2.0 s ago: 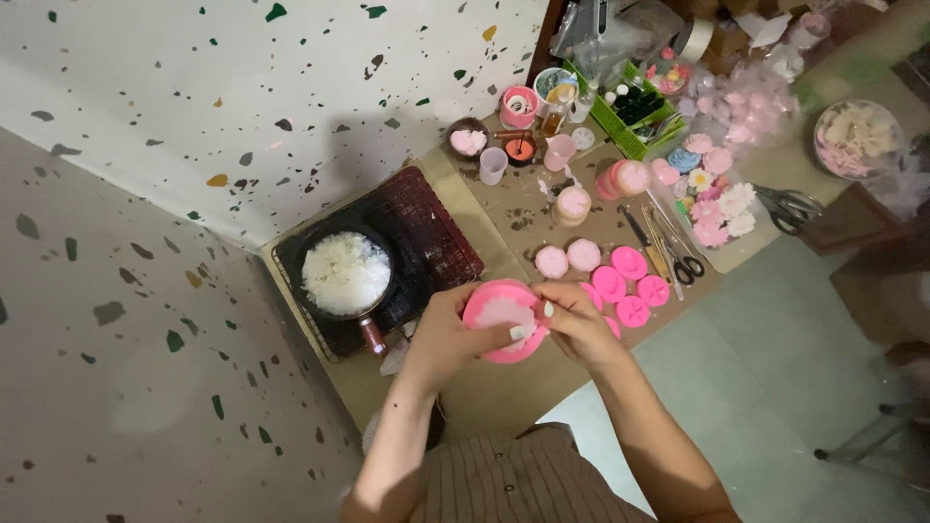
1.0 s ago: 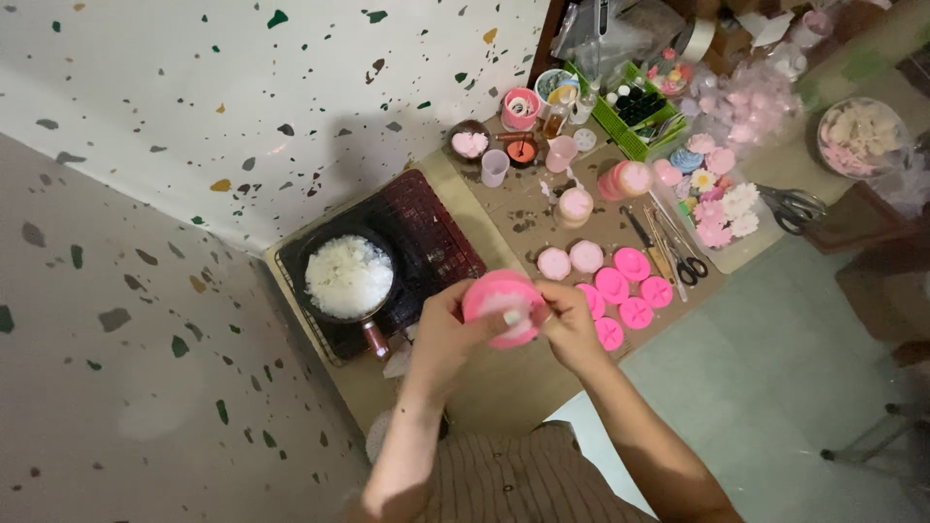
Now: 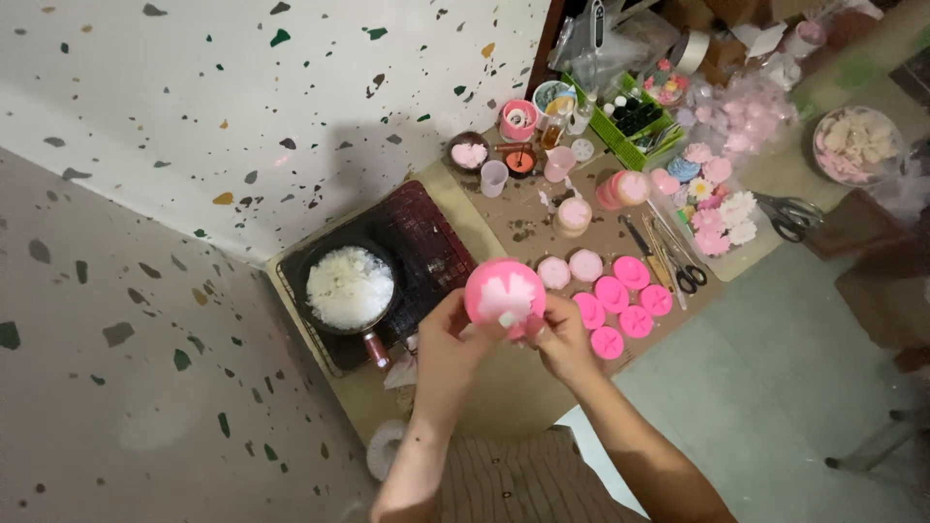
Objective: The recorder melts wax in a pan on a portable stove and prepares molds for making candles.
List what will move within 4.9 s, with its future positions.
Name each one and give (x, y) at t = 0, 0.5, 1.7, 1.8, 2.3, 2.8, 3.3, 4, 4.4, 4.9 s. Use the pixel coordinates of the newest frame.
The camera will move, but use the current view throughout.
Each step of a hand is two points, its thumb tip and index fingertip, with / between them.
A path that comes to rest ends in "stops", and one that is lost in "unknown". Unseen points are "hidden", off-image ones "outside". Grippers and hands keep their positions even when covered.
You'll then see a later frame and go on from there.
large round pink silicone flower mold: (506, 299) (498, 321) (495, 332) (490, 322) (494, 330) (492, 332) (489, 305) (496, 306) (493, 297) (498, 304)
pale pink wax flower: (506, 298) (497, 321) (495, 331) (490, 320) (494, 329) (493, 330) (490, 305) (495, 306) (492, 299) (495, 307)
left hand: (505, 316)/(500, 298) (500, 335)/(497, 312) (497, 355)/(498, 325) (498, 344)/(493, 315) (494, 347)/(493, 316) (494, 352)/(494, 315) (467, 297)/(482, 295) (459, 302)/(475, 307) (452, 294)/(474, 294) (448, 295)/(478, 292)
right hand: (531, 320)/(518, 318) (533, 315)/(510, 313) (530, 302)/(508, 300) (518, 311)/(505, 302) (525, 301)/(506, 307) (530, 291)/(496, 298) (504, 331)/(513, 283) (490, 344)/(513, 276) (523, 320)/(511, 304) (535, 319)/(510, 304)

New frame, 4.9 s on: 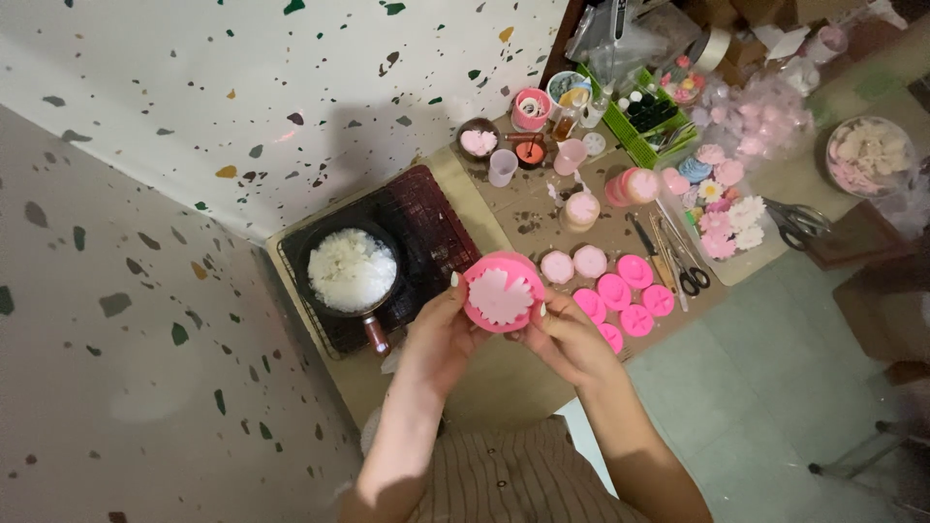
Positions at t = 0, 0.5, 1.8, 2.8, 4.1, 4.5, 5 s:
large round pink silicone flower mold: (503, 292) (509, 296) (505, 305) (501, 299) (488, 325) (506, 327) (578, 293)
pale pink wax flower: (500, 295) (509, 299) (508, 307) (543, 296) (740, 270) (731, 255) (731, 255)
left hand: (453, 281)/(484, 279) (499, 309)/(491, 280) (479, 292)/(493, 304) (477, 287)/(491, 297) (466, 312)/(476, 312) (493, 311)/(501, 317) (554, 296)/(564, 287)
right hand: (541, 309)/(516, 294) (532, 302)/(527, 281) (496, 338)/(518, 277) (522, 331)/(545, 263) (735, 279)/(734, 282) (739, 272)/(746, 267) (655, 290)/(651, 293)

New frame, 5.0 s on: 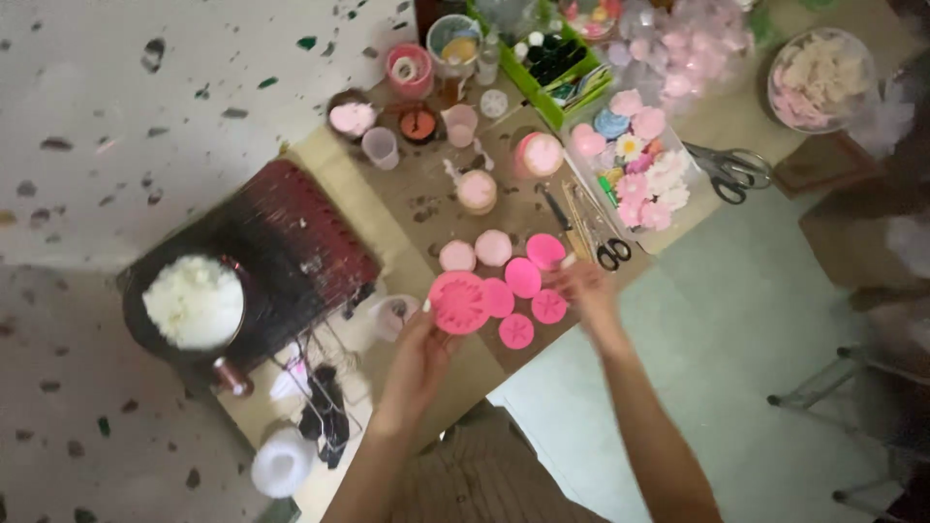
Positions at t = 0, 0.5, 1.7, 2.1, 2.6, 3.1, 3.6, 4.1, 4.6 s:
large round pink silicone flower mold: (459, 302) (454, 214) (437, 212) (440, 193) (443, 201) (446, 260) (451, 297) (455, 306) (465, 317)
left hand: (428, 310)/(446, 294) (325, 507)/(342, 494) unknown
right hand: (569, 271)/(566, 274) (465, 219)/(469, 236) (478, 281)/(479, 275) (479, 277)/(480, 259) (481, 222)/(477, 215) (473, 281)/(468, 271) (462, 324)/(461, 322) (460, 337)/(461, 335) (467, 346)/(468, 342)

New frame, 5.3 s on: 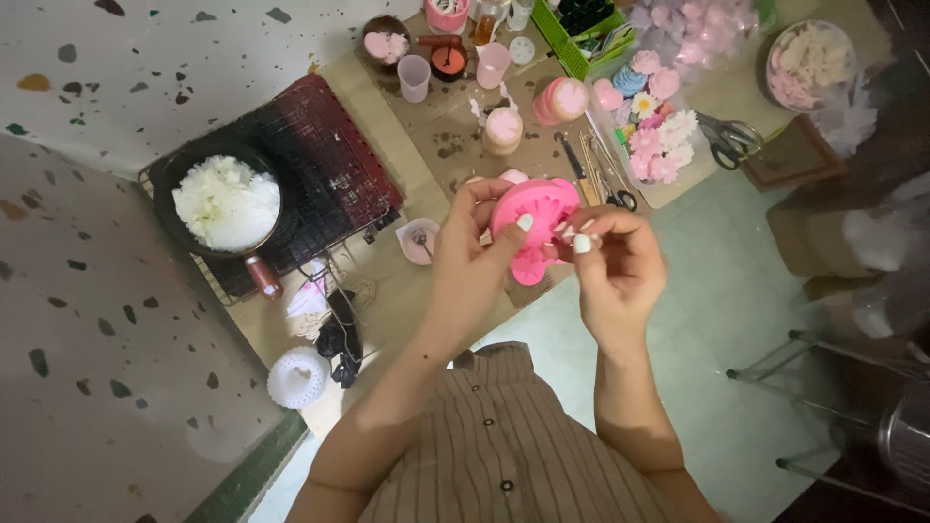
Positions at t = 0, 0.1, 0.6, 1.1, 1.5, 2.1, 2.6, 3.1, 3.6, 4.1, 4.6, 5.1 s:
large round pink silicone flower mold: (535, 218) (536, 219) (545, 227) (543, 234) (550, 235) (528, 228) (490, 239) (471, 231) (477, 241) (447, 240) (412, 264) (421, 261)
long wooden skewer: hidden hidden hidden hidden hidden hidden (590, 173) (590, 173) (588, 157) (585, 137) (549, 152) (570, 160)
left hand: (525, 222)/(512, 189) (528, 225)/(513, 190) (536, 238)/(520, 199) (536, 240)/(525, 201) (545, 246)/(523, 193) (520, 245)/(497, 194) (480, 240)/(469, 219) (466, 228)/(449, 209) (471, 235)/(449, 217) (435, 242)/(411, 217) (403, 266)/(385, 238) (411, 260)/(387, 227)
right hand: (586, 236)/(590, 228) (578, 243)/(586, 234) (569, 252)/(577, 245) (571, 251)/(575, 239) (569, 249)/(574, 237) (545, 243)/(547, 230) (514, 234)/(513, 225) (605, 185)/(608, 179) (583, 181)/(599, 189) (585, 157)/(589, 144) (559, 195)/(567, 194) (560, 201)/(561, 200)

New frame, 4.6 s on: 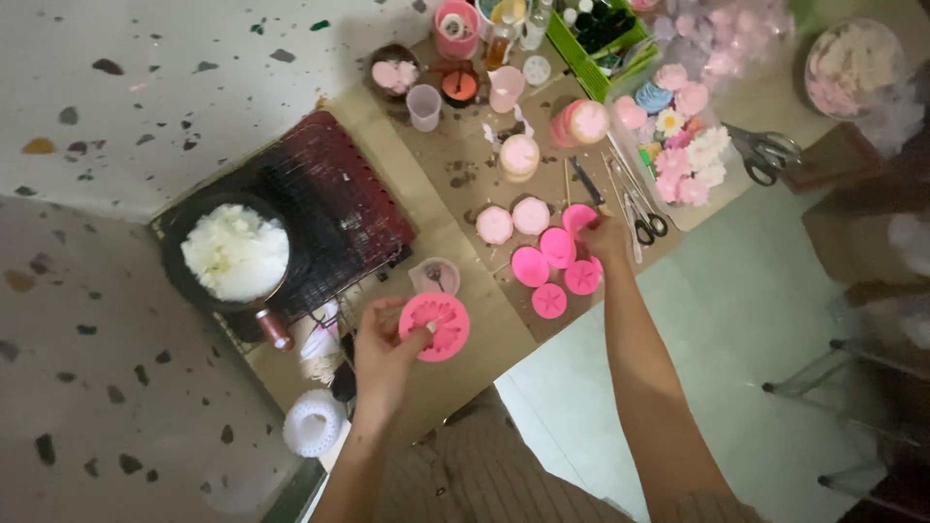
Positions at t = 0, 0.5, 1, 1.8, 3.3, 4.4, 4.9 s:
large round pink silicone flower mold: (433, 325) (443, 325) (455, 345) (444, 399) (445, 387) (448, 396) (442, 395)
long wooden skewer: (567, 186) (589, 196) (641, 297) (615, 366) (581, 460) (612, 360) (613, 385)
left hand: (425, 332)/(405, 301) (433, 330)/(407, 295) (446, 352)/(414, 304) (438, 416)/(412, 330) (438, 398)/(406, 329) stops
right hand: (579, 230)/(587, 228) (580, 237)/(581, 235) (550, 330)/(558, 313) (497, 390)/(531, 373) (470, 397)/(487, 400) (496, 388)/(528, 372) (487, 388)/(513, 378)

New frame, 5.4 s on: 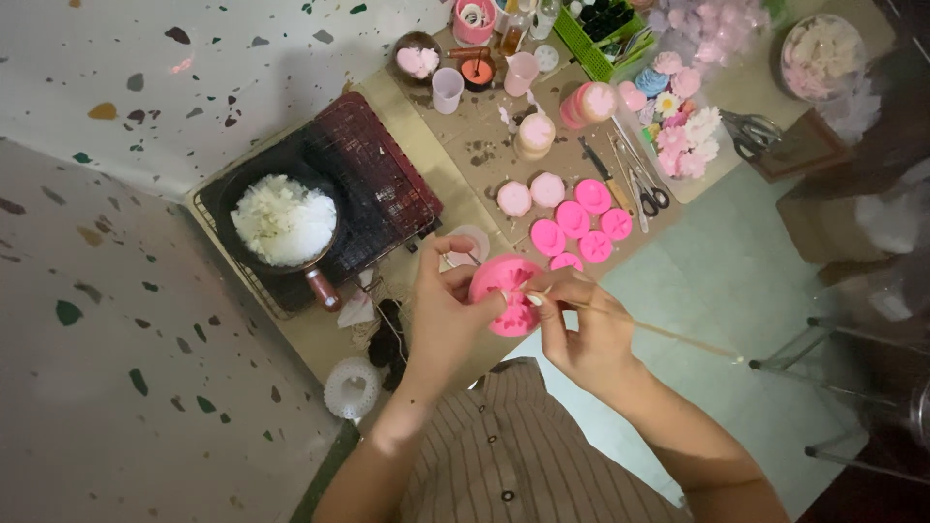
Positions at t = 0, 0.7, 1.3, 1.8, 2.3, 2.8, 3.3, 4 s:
long wooden skewer: (634, 324) (658, 233) (663, 264) (597, 314) (615, 295) (563, 299) (530, 261) (528, 230)
left hand: (502, 297)/(469, 247) (506, 302)/(477, 249) (503, 302)/(471, 253) (495, 289)/(461, 249) (488, 287)/(462, 248) (493, 289)/(464, 247) (506, 287)/(466, 242) (490, 279)/(481, 247)
right hand: (535, 292)/(554, 289) (564, 275)/(586, 259) (549, 284)/(569, 272) (531, 290)/(541, 287) (535, 291)/(543, 286) (538, 286)/(546, 278) (547, 308)/(543, 285) (527, 286)/(530, 283)

